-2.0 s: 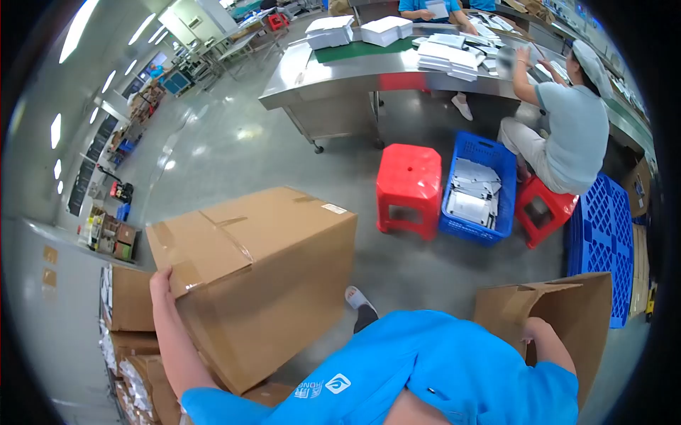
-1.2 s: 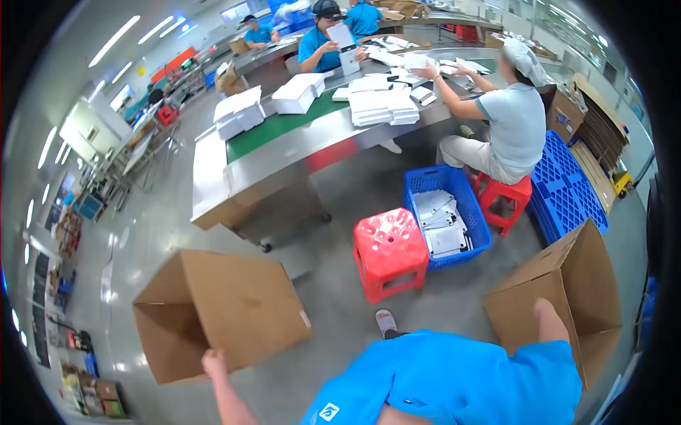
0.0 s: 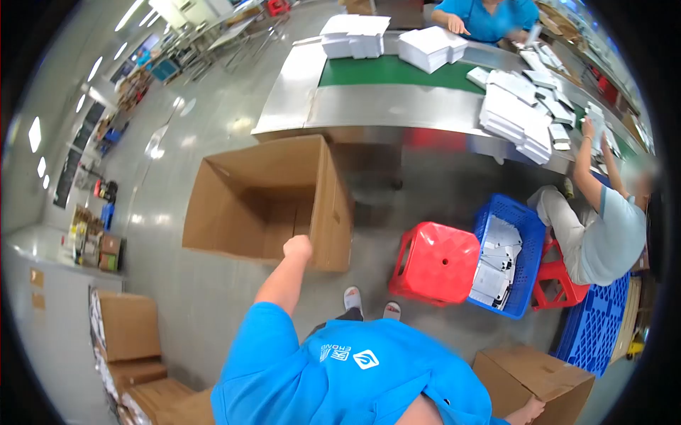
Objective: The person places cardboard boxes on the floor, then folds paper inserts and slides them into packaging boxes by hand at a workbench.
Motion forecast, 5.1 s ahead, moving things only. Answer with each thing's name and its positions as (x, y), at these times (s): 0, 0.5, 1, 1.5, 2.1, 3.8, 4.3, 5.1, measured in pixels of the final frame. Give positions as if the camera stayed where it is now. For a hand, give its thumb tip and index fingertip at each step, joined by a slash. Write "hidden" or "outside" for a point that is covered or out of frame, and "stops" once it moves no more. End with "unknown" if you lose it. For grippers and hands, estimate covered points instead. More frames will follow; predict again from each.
large open cardboard box: (534, 385) (526, 405) (533, 410) outside outside (205, 354) (170, 348) (164, 282)
left hand: (306, 244)/(306, 243) (289, 284)/(286, 264) (282, 327)/(279, 321) (295, 340)/(293, 331) (348, 392)/(355, 377) (139, 365)/(134, 360) (209, 363)/(198, 348) (130, 285)/(129, 285)
right hand: (537, 396)/(544, 399) (530, 398)/(543, 400) (527, 404)/(542, 408) (524, 397)/(524, 399) (380, 423)/(386, 415) (276, 389)/(277, 382) (219, 373)/(218, 367) (325, 321)/(329, 319)

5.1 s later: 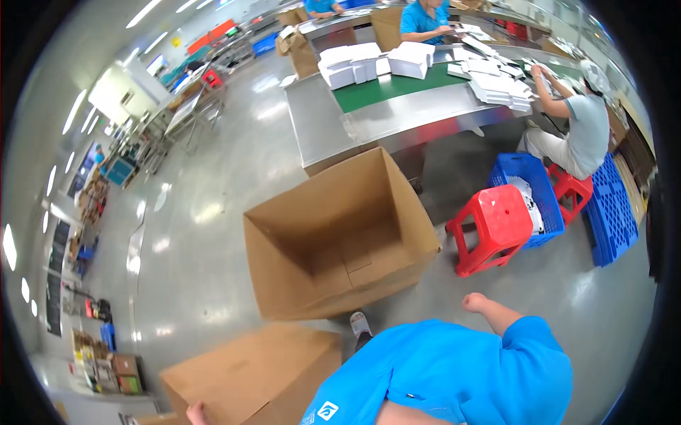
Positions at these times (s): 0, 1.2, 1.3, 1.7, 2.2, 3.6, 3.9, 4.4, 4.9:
large open cardboard box: (338, 239) (338, 239) (338, 239) (338, 239) (338, 239) (343, 232) (340, 230) (335, 221) (335, 221)
large open cardboard box: (253, 377) (260, 168) (261, 157) (240, 157) (243, 149) stops
red plastic stool: (492, 228) (492, 228) (492, 228) (492, 228) (492, 228) (492, 228) (492, 228) (498, 221) (504, 215)

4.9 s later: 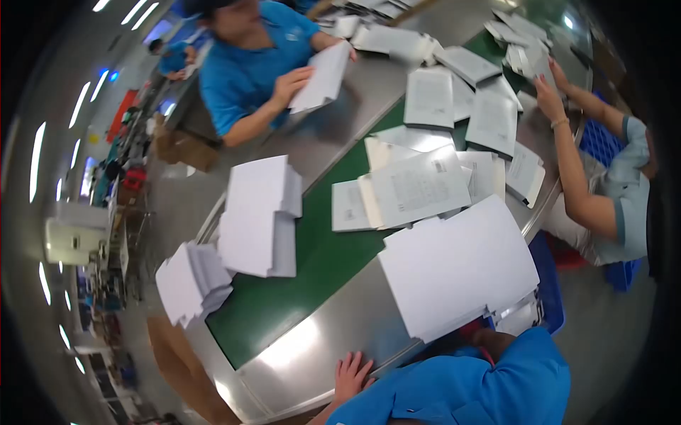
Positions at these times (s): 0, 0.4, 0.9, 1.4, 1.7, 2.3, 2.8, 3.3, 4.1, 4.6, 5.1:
large open cardboard box: (298, 419) (298, 419) (298, 419) (298, 419) (298, 419) (298, 419) (298, 419) (298, 419) outside outside outside
red plastic stool: (479, 342) (475, 379) hidden hidden hidden hidden hidden hidden hidden hidden hidden
left hand: (374, 378)/(372, 362) (369, 376)/(367, 366) (363, 377)/(364, 368) (371, 376)/(373, 363) (375, 383)/(378, 369) (362, 379)/(354, 371) (360, 379)/(351, 374) (346, 396)/(338, 394) outside outside outside
right hand: (469, 346)/(470, 344) (447, 368)/(446, 367) (437, 353)/(436, 353) (454, 313)/(452, 311) (474, 316)/(473, 312) (518, 258)/(513, 242) (431, 184)/(435, 170) (439, 221)/(438, 203) outside unknown

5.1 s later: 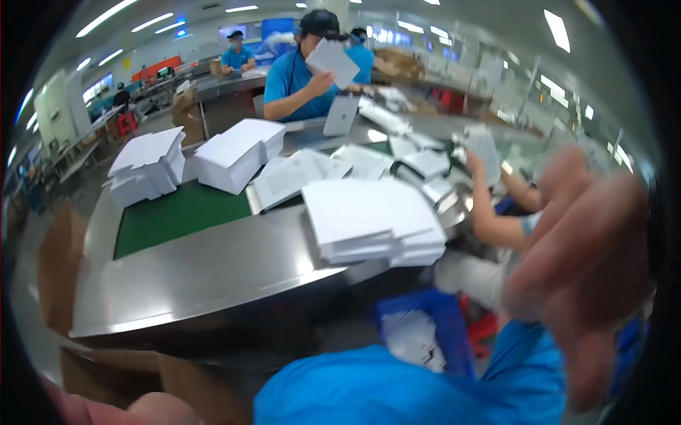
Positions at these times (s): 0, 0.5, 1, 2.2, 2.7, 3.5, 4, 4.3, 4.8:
white printed packaging box: (279, 183) (279, 183) (279, 183) (241, 203) (219, 240) (209, 235) stops
white paper insert: hidden hidden (361, 202) (361, 202) (373, 194) (355, 205) (292, 241) (264, 245) (263, 247)
left hand: outside (125, 305)/(119, 280) (137, 256)/(130, 231) (232, 227)/(247, 204) (237, 272)/(242, 251) (321, 257)/(328, 248) (266, 268)/(262, 254) (266, 285)/(252, 268) (267, 283)/(282, 273)
right hand: (566, 386)/(554, 273) (426, 262)/(440, 157) (488, 228)/(499, 147) (414, 254)/(408, 220) (404, 238)/(412, 216) (399, 254)/(398, 248) (348, 294)/(346, 278) (341, 274)/(339, 277) (335, 279)/(333, 280)

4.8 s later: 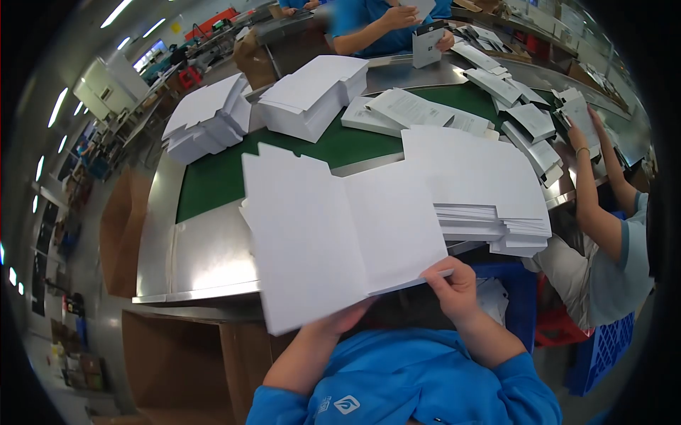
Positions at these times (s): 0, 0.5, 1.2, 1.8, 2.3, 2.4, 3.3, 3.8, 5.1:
white printed packaging box: (272, 219) (272, 219) (273, 227) (270, 207) (346, 243) (344, 245) (345, 242) (341, 245) hidden
white paper insert: (346, 234) (388, 244) (384, 193) (360, 187) (411, 123) (393, 125) (301, 191) (332, 228) hidden
white paper insert: hidden hidden hidden hidden hidden hidden hidden (467, 168) (444, 225)
left hand: (347, 272)/(367, 253) (371, 296)/(361, 274) (251, 232)/(243, 225) (261, 216)/(259, 206) (327, 259)/(324, 235) (326, 258)/(322, 235) (326, 257)/(321, 234) (336, 268)/(334, 247) (377, 235)/(387, 224)
right hand: (432, 276)/(429, 276) (459, 271)/(462, 222) (414, 209)/(411, 184) (381, 193)/(375, 184) (500, 132)/(450, 95) (475, 130)/(430, 97) (371, 144)/(355, 130) (390, 240)/(378, 229) (459, 306)/(462, 294)

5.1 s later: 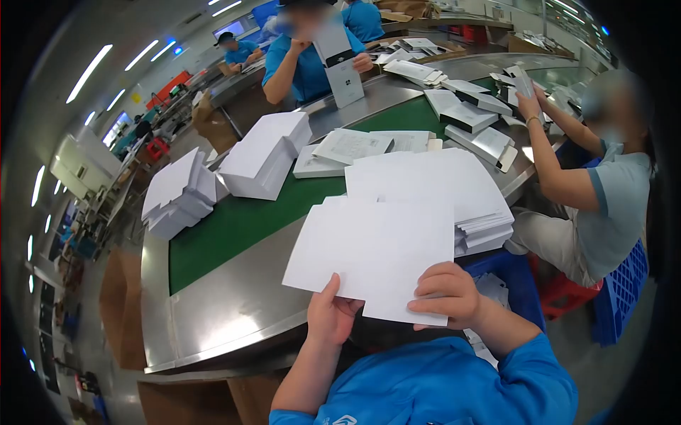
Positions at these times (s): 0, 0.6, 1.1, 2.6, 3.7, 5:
white printed packaging box: (351, 147) (351, 147) (351, 147) (359, 149) (319, 283) (299, 286)
white paper insert: (370, 255) (296, 272) (331, 275) (440, 174) (322, 184) (261, 277)
left hand: (332, 275)/(342, 262) (330, 337)/(321, 306) (344, 331)/(347, 303) (334, 147)/(327, 157) (296, 301)/(291, 283) (299, 309)/(295, 293)
right hand: (419, 319)/(415, 307) (395, 291)/(394, 292) (378, 327)/(374, 320) (471, 168)/(456, 166) (397, 150)/(344, 126) (333, 276)/(316, 260)

